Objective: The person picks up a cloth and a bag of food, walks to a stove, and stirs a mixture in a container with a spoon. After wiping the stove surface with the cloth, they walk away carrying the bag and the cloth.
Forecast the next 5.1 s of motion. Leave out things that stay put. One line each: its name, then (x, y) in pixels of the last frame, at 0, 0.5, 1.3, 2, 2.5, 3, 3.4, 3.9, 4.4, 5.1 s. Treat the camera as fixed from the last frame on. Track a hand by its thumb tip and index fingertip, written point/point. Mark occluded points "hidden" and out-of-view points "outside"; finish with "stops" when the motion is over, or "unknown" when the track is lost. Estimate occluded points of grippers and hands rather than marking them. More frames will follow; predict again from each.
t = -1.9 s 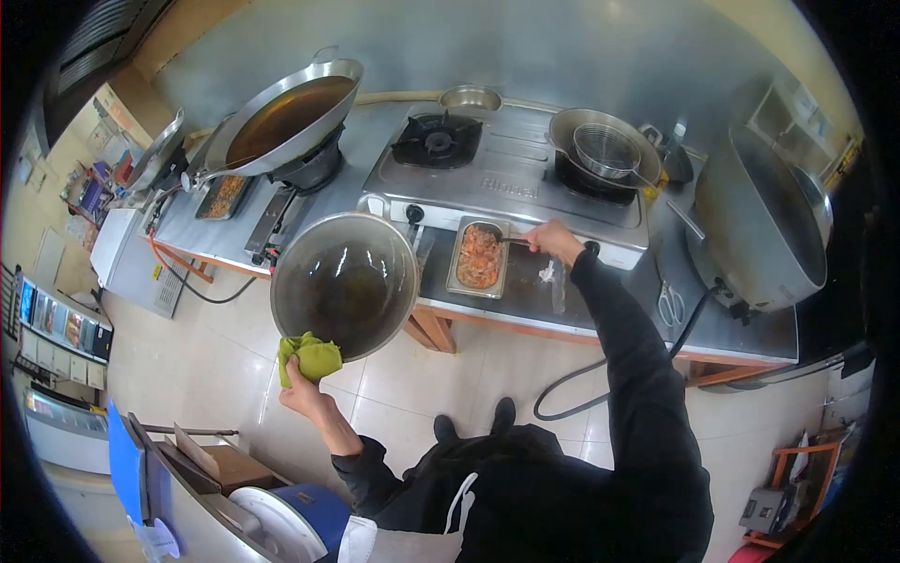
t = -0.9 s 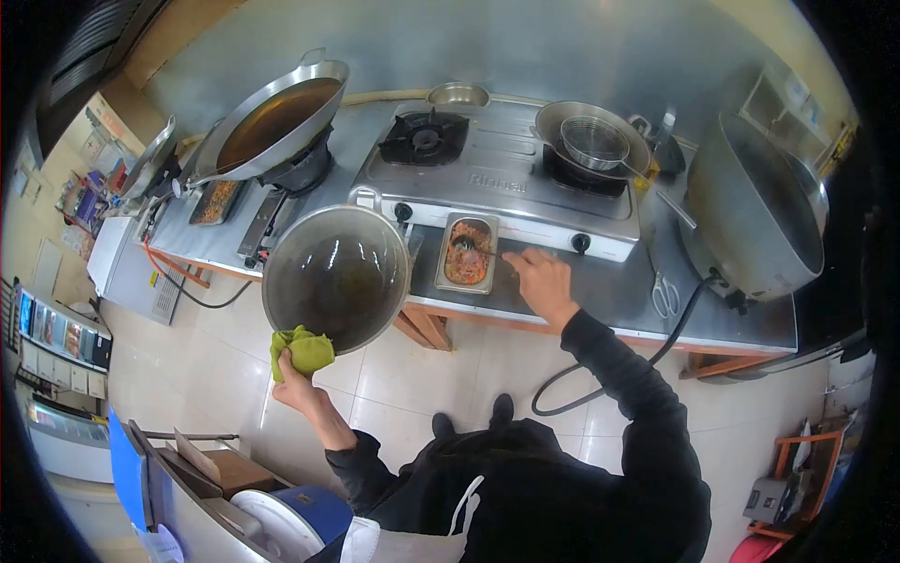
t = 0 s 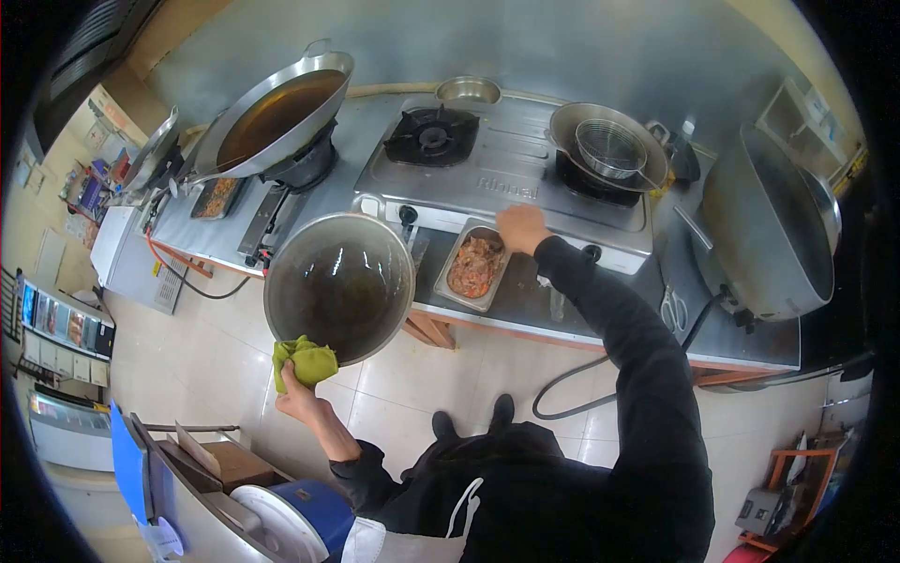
small steel wok: (339, 289) (342, 279) (345, 280) (378, 236) (411, 209) (426, 199) (441, 197) (453, 195) (439, 201) (377, 246)
green cloth: (305, 363) (306, 354) (305, 353) (320, 301) (341, 267) (354, 247) (362, 234) (369, 229) (353, 241) (318, 311)
dark metal spoon: (499, 243) (510, 246) (511, 260) (494, 276) (504, 273) (532, 256) (539, 254) (535, 248) (550, 252) (535, 274)
left hand: (286, 362)/(290, 358) (286, 353)/(289, 351) (285, 353)/(289, 350) (301, 295)/(302, 295) (325, 258)/(325, 257) (343, 238)/(339, 239) (356, 228)/(349, 231) (367, 224)/(359, 225) (342, 232)/(339, 233) (298, 305)/(302, 303)
right hand: (508, 236)/(507, 230) (523, 238)/(523, 246) (542, 267)/(533, 265) (530, 304)/(520, 290) (541, 304)/(531, 290) (556, 290)/(552, 281) (561, 286)/(557, 277) (557, 279)/(552, 271) (571, 289)/(566, 278) (567, 297)/(560, 288)

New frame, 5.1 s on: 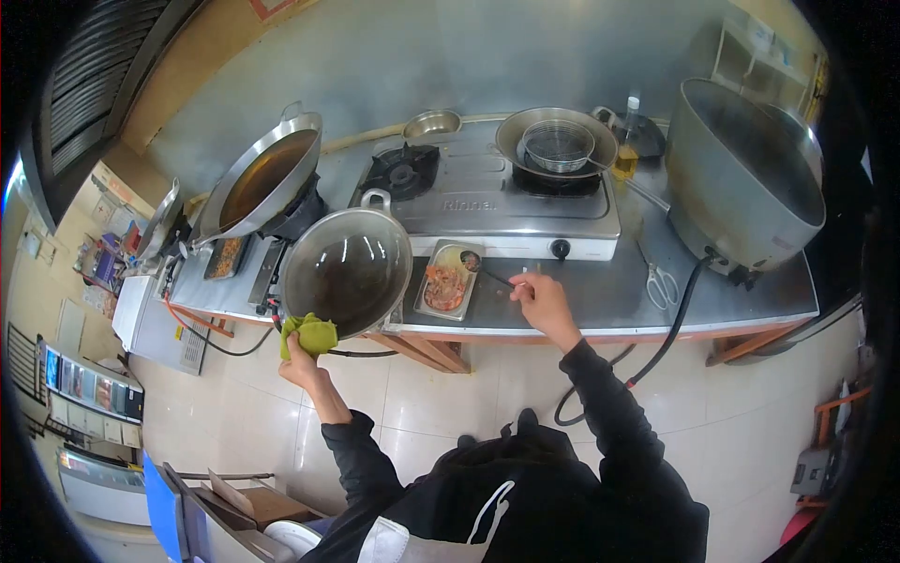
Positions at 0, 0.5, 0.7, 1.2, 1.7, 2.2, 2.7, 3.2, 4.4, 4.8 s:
small steel wok: (346, 272) (315, 304) (312, 308) (318, 287) (347, 200) (378, 153) stops
green cloth: (309, 335) (293, 366) (292, 370) (290, 347) (306, 254) (337, 189) (350, 184) (344, 183) (323, 271) (324, 283)
dark metal spoon: (489, 273) (460, 294) (457, 283) (457, 290) (459, 278) (453, 272) (453, 277) (446, 271) stops
left hand: (292, 331)/(297, 330) (275, 366)/(280, 365) (274, 369)/(280, 369) (273, 345)/(278, 346) (291, 247)/(295, 253) (323, 181)/(327, 186) (336, 175)/(341, 181) (325, 184)/(339, 182) (294, 277)/(313, 263) (302, 286)/(314, 274)
right hand: (523, 288)/(516, 281) (490, 304)/(487, 299) (482, 293)/(480, 291) (487, 297)/(485, 296) (498, 293)/(492, 288) (478, 303)/(476, 293) (472, 304)/(471, 296) (465, 299)/(464, 291) (463, 301)/(463, 293) (464, 292)/(464, 284)

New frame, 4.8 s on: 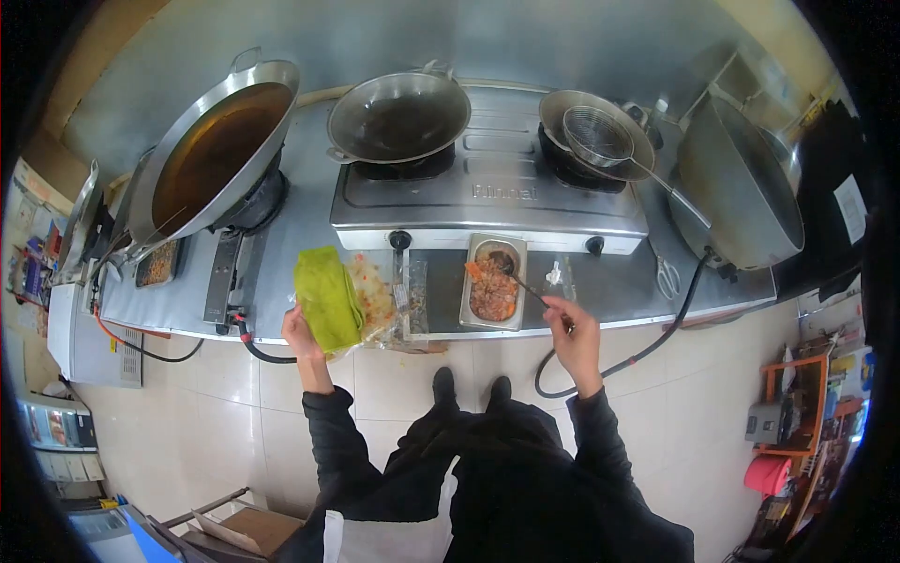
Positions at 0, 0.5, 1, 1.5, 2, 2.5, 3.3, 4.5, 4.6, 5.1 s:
dark metal spoon: (523, 283) (515, 284) (514, 286) (514, 271) (522, 265) (522, 259) (524, 263) (525, 266) stops
left hand: (298, 306)/(311, 286) (353, 314)/(353, 305) (453, 337)/(455, 333) (462, 329)/(461, 327) (448, 319)/(458, 321) (476, 335)/(480, 328) (443, 335)/(442, 340) (355, 317)/(340, 310) (335, 316)/(318, 308) (306, 296)/(311, 293)
right hand: (554, 312)/(550, 302) (552, 293)/(543, 287) (548, 295)/(542, 291) (547, 289)/(539, 283) (556, 287)/(549, 276) (555, 284)/(550, 273) (559, 287)/(554, 278) (564, 295)/(555, 280) stops

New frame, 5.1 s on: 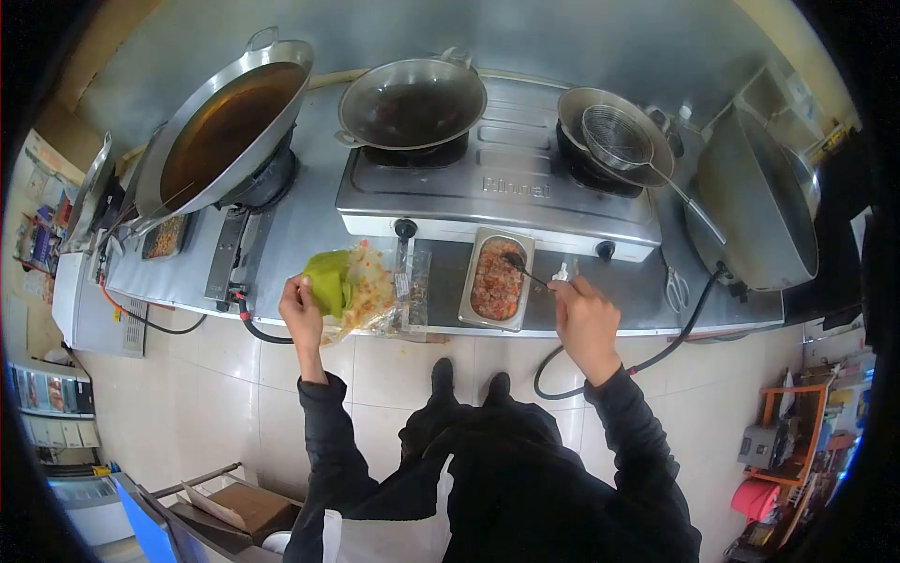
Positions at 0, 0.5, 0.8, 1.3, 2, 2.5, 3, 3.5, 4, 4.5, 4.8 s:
green cloth: (328, 281) (459, 355) (480, 344) stops
dark metal spoon: (530, 273) (532, 277) (532, 278) (514, 251) (516, 255) (528, 252) (518, 251) (516, 261) (509, 277) (522, 270) (531, 271)
left hand: (305, 280)/(310, 277) (432, 349)/(444, 335) (455, 333)/(468, 324) (463, 321)/(464, 318) (462, 317)/(462, 315) (456, 319)/(462, 321) stops
right hand: (567, 300)/(558, 288) (571, 300)/(564, 291) (568, 303)/(561, 292) (539, 270)/(538, 266) (531, 250)/(524, 252) (549, 248)/(541, 249) (549, 245)/(541, 247) (547, 266)/(543, 260) (520, 273)/(520, 263) (544, 264)/(533, 266) (557, 266)/(545, 267)

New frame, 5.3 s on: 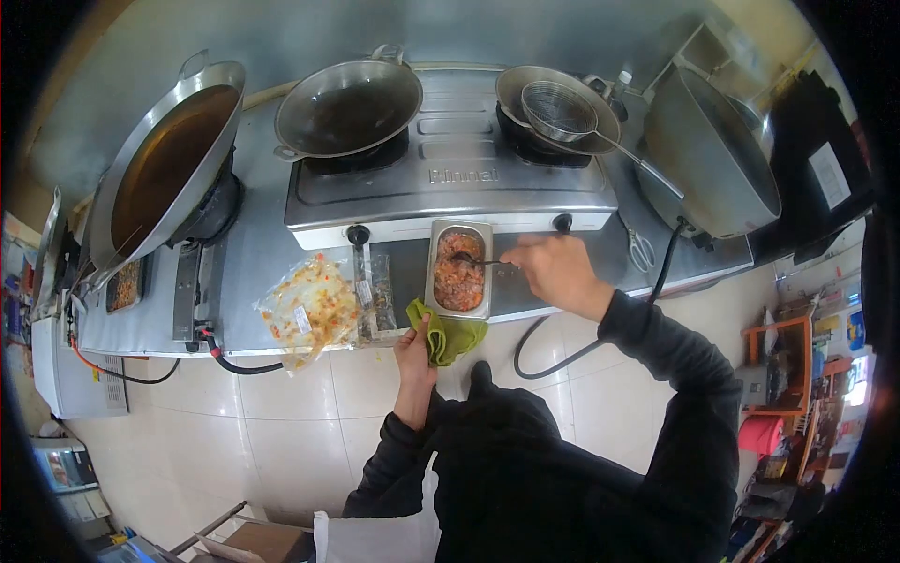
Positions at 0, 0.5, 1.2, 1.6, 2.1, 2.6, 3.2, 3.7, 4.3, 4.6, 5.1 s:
dark metal spoon: (481, 260) (484, 263) (483, 288) (489, 288) (495, 294) (495, 285) (484, 257) (491, 263) (497, 269) (498, 271) (501, 254)
right hand: (532, 268)/(515, 261) (535, 280)/(516, 269) (497, 290)/(495, 284) (505, 286)/(497, 286) (514, 303)/(506, 299) (521, 295)/(513, 290) (532, 281)/(519, 268) (477, 262)/(477, 258) (516, 268)/(506, 270) (522, 271)/(512, 271) (533, 252)/(525, 253)

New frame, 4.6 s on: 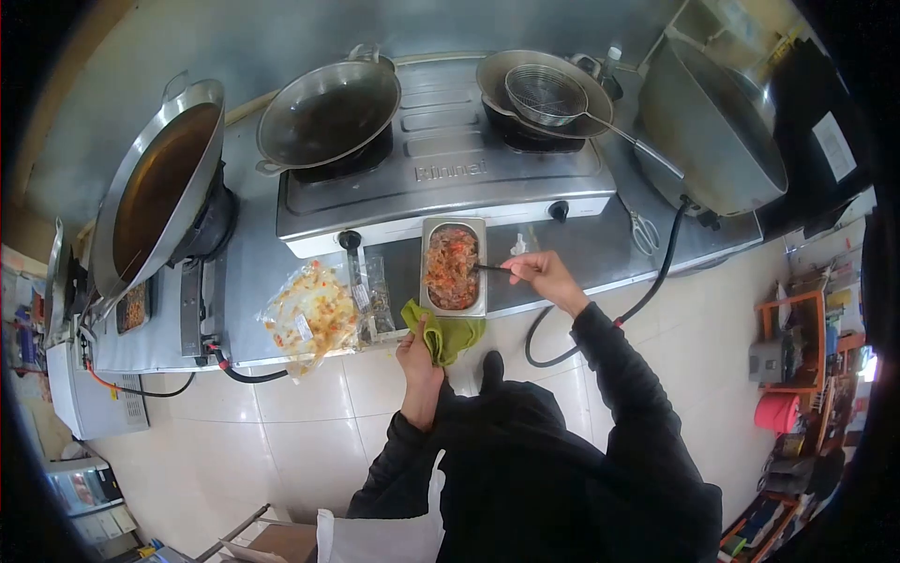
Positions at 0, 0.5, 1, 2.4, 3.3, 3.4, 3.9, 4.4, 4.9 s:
dark metal spoon: (491, 267) (489, 252) (467, 244) (451, 296) (461, 269) (462, 269) (452, 247) (451, 278) hidden
right hand: (515, 266)/(506, 266) (522, 248)/(514, 249) (515, 247)/(496, 241) (483, 308)/(480, 300) (499, 278)/(494, 272) (502, 275)/(500, 270) (488, 246)/(491, 242) (485, 273)/(478, 266) (436, 257)/(440, 255)

